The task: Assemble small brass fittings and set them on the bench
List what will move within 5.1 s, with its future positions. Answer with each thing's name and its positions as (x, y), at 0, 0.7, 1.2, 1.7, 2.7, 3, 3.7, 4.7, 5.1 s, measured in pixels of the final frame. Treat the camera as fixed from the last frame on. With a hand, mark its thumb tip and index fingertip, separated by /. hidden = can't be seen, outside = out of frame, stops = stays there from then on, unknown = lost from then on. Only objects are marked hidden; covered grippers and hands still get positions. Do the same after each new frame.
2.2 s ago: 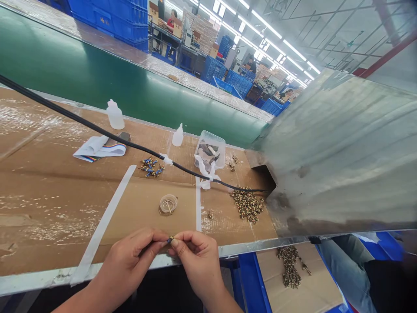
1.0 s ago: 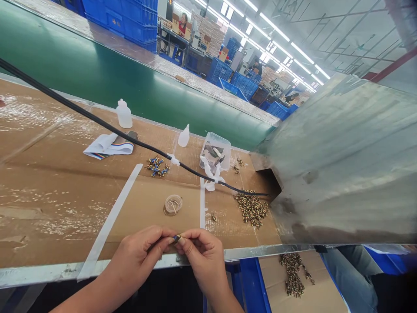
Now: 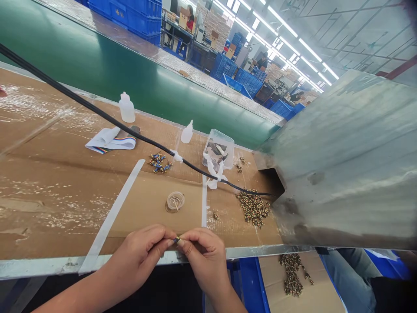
right hand: (180, 240)/(176, 247) (180, 238)/(177, 240) (181, 238)/(179, 240) (181, 238)/(179, 240) (181, 240)/(178, 245) (181, 240)/(178, 243) (181, 240)/(178, 244) (183, 244)/(182, 242) (185, 247)/(183, 246)

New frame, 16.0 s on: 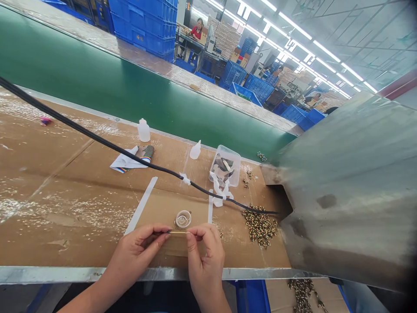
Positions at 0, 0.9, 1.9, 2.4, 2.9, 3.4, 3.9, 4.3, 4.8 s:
small brass fitting: (221, 234) (221, 234) hidden hidden (220, 232) (188, 251) (183, 249) (182, 249) (179, 251)
small blue insert: (168, 232) (168, 232) (171, 232) (171, 234) (171, 236) (173, 247) (177, 250) stops
wooden toothpick: (179, 232) (173, 240) (194, 225) (181, 222) stops
right hand: (193, 234)/(188, 237) (185, 251)/(178, 253) (203, 233)/(198, 233) (219, 234)/(215, 230) (228, 236)/(222, 233) (193, 252)/(185, 250) (183, 252)/(182, 247) (184, 252)/(180, 249) (181, 253)/(180, 254)

